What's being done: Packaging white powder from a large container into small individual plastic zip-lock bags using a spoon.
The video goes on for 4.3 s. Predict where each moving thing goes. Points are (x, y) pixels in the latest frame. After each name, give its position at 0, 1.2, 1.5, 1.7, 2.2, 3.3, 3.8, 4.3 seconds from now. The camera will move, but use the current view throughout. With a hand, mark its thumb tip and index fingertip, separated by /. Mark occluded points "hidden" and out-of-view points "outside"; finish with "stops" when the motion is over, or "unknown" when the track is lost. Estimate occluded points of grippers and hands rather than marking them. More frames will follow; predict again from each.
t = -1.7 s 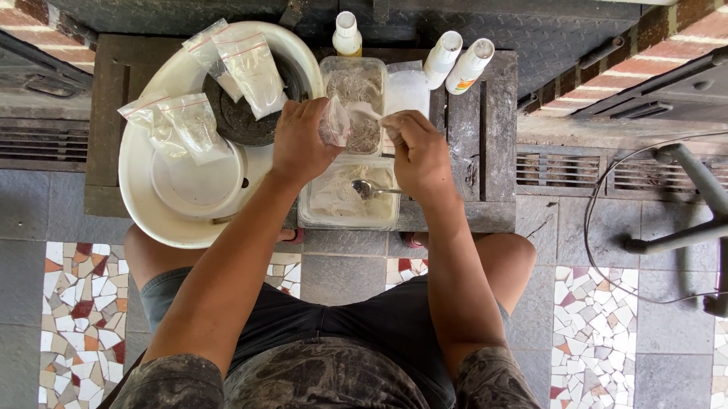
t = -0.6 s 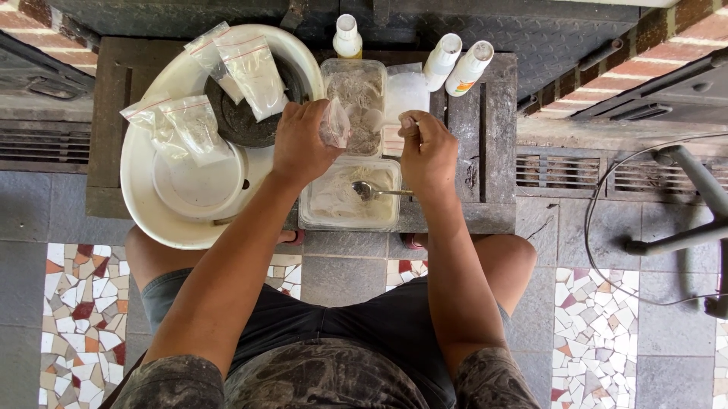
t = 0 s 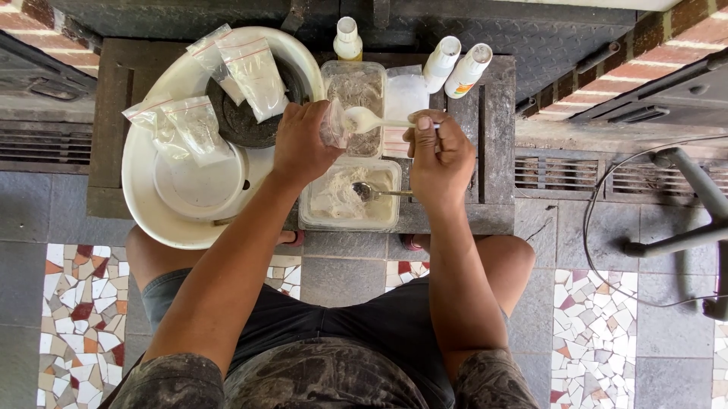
right hand: (429, 118)/(412, 120) (401, 123)/(397, 127) (396, 125)/(392, 127) (412, 118)/(405, 122) (435, 116)/(415, 119) (395, 130)/(389, 132) (394, 127)/(392, 128) (416, 119)/(412, 117)

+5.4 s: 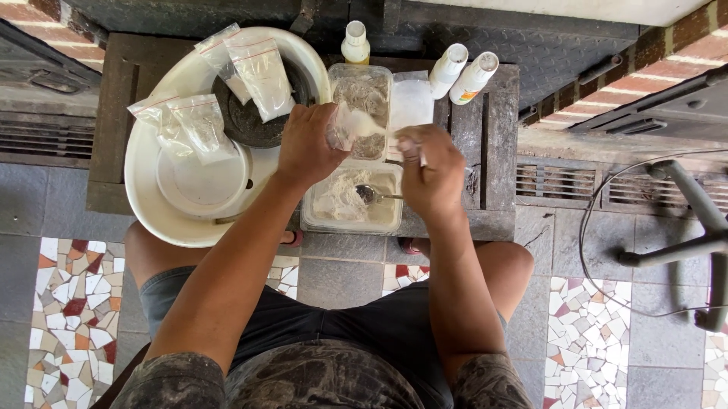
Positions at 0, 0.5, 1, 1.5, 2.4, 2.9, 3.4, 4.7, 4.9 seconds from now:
white plastic spoon: (379, 131) (390, 135) (388, 138) (402, 128) (358, 145) (380, 141) (388, 136) (352, 146) (356, 135)
right hand: (403, 136)/(397, 141) (403, 132)/(401, 136) (403, 131)/(399, 136) (439, 121)/(427, 126) (370, 150)/(364, 153) (398, 132)/(391, 138) (408, 130)/(402, 135) (368, 145)/(365, 156) (394, 137)/(383, 145)

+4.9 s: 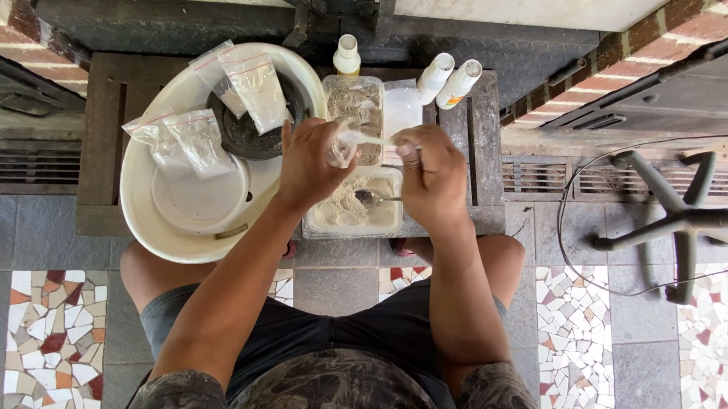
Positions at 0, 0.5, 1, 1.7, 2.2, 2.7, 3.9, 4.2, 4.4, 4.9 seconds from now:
white plastic spoon: (372, 140) (373, 154) (373, 154) (373, 154) (373, 154) (379, 133) (379, 139) (393, 133) (391, 137) (360, 149)
small clear zip-lock bag: (341, 147) (331, 158) (340, 155) (343, 169) (314, 180) (318, 148) (327, 147) (330, 144) stops
left hand: (355, 157)/(340, 129) (350, 160)/(330, 136) (346, 172)/(329, 143) (343, 190)/(334, 149) (337, 177)/(313, 158) (333, 144)/(314, 128) (339, 155)/(325, 132) (343, 154)/(326, 133) stops
right hand: (406, 140)/(396, 148) (395, 144)/(414, 118) (344, 171)/(350, 178) (334, 186)/(347, 189) (393, 139)/(419, 123) (393, 132)/(388, 132) (401, 138)/(392, 137) (436, 136)/(419, 134) (445, 137)/(426, 138) (383, 155)/(372, 161)

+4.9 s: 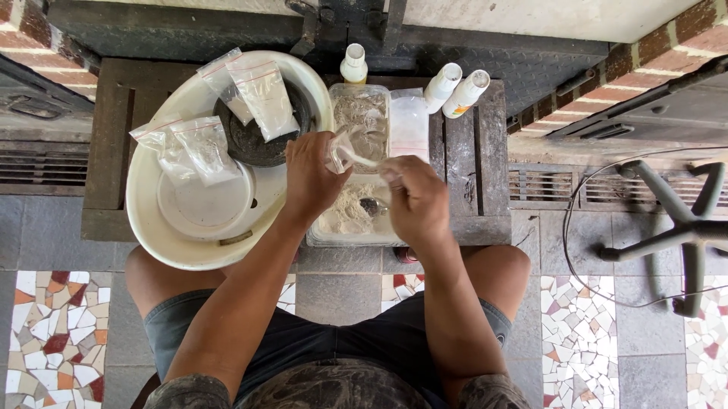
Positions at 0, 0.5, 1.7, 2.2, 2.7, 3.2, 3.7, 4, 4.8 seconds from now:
white plastic spoon: (366, 161) (391, 150) (399, 150) (356, 167) (391, 150) (394, 147) (398, 148) (397, 150) (365, 161)
right hand: (389, 167)/(378, 173) (408, 154)/(402, 150) (448, 151)/(428, 151) (368, 175)/(365, 179) (416, 153)/(406, 151) (416, 151)/(410, 150) (431, 149)/(418, 148) (446, 151)/(429, 153) (375, 173)/(377, 173)

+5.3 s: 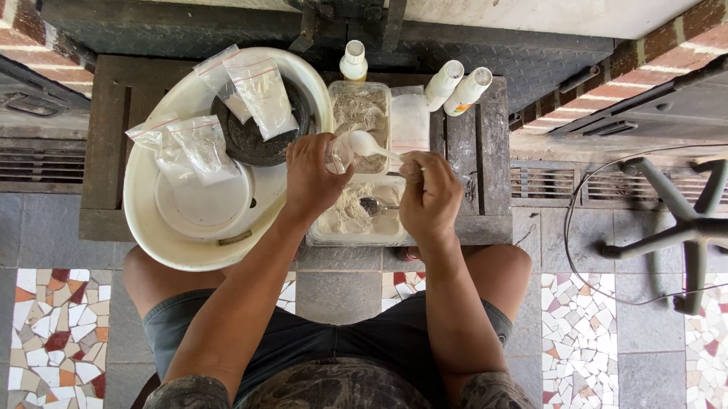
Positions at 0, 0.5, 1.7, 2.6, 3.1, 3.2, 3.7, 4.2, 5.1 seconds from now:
white plastic spoon: (384, 152) (394, 146) (383, 158) (393, 152) (376, 156) (396, 146) (383, 152) (381, 153) (403, 144)
right hand: (413, 160)/(401, 161) (436, 155)/(421, 152) (400, 156)/(393, 156) (444, 152)/(425, 152) (406, 162)/(396, 164) (436, 154)/(424, 154) (403, 154)/(395, 151) (400, 152)/(393, 152) (460, 148)/(440, 149)

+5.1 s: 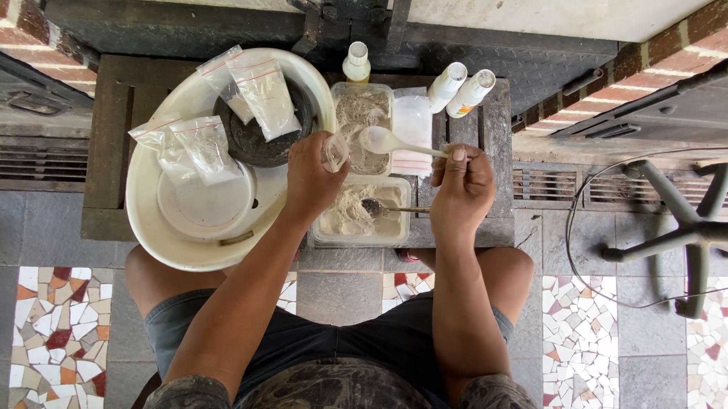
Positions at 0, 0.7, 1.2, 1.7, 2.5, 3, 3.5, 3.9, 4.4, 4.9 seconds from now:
white plastic spoon: (405, 145) (353, 166) (404, 147) (376, 162) (376, 162) (376, 162) (376, 162) hidden hidden hidden
small clear zip-lock bag: (334, 151) (340, 153) (328, 151) (330, 154) (337, 188) (339, 202) (328, 206) (333, 206) (330, 206) (331, 195)
left hand: (346, 165)/(331, 140) (351, 167)/(336, 143) (344, 159)/(328, 139) (345, 159)/(325, 137) (329, 213)/(335, 187) (311, 205)/(323, 200) (318, 212)/(318, 200) (313, 210)/(320, 209) (310, 204)/(320, 204) (307, 206)/(317, 221)
right hand: (463, 151)/(443, 151) (363, 182)/(360, 184) (433, 159)/(421, 153) (379, 170)/(385, 154) (360, 191)/(354, 191) (344, 213)/(349, 215) (336, 210)/(341, 216) (341, 209)/(346, 213) (338, 210)/(345, 214) (346, 194)/(348, 202)

